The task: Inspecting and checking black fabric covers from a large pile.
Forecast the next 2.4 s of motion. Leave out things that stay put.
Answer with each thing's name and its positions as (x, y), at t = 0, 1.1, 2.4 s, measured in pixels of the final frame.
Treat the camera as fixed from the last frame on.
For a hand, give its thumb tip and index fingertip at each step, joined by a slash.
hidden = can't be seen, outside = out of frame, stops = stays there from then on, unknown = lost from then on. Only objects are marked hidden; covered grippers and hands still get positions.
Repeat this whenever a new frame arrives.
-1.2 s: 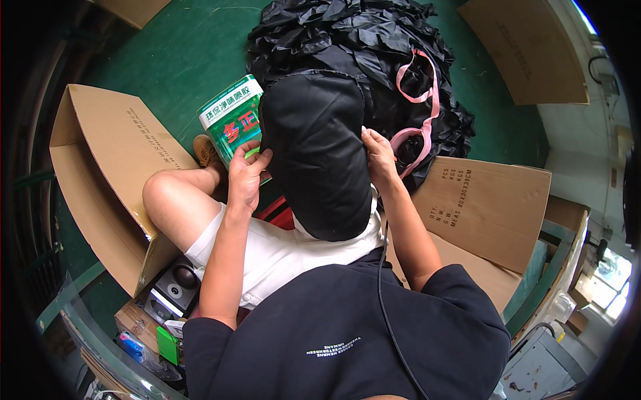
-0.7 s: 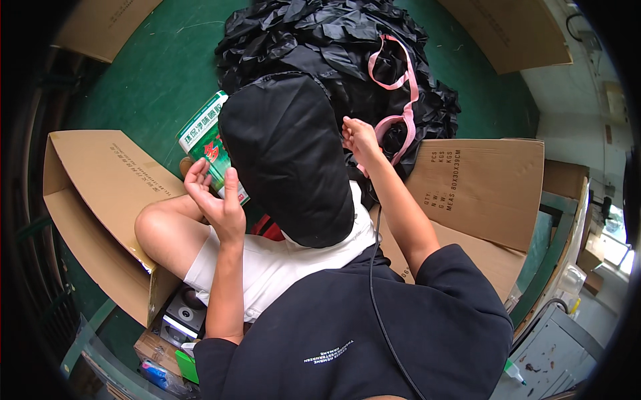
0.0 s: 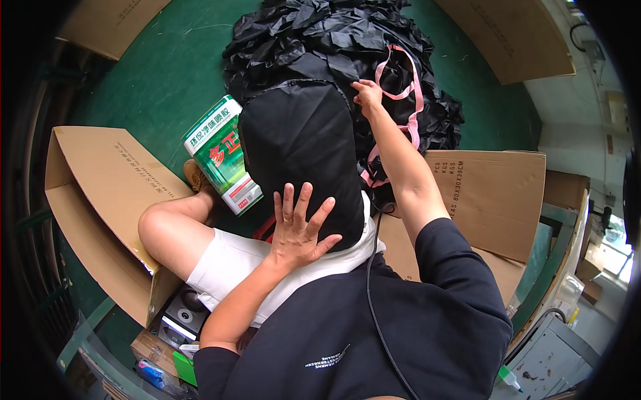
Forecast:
black fabric cover: (346, 76) (336, 103) (230, 254)
right hand: (353, 82)/(356, 81) (365, 163)/(378, 153) (248, 223)/(233, 208)

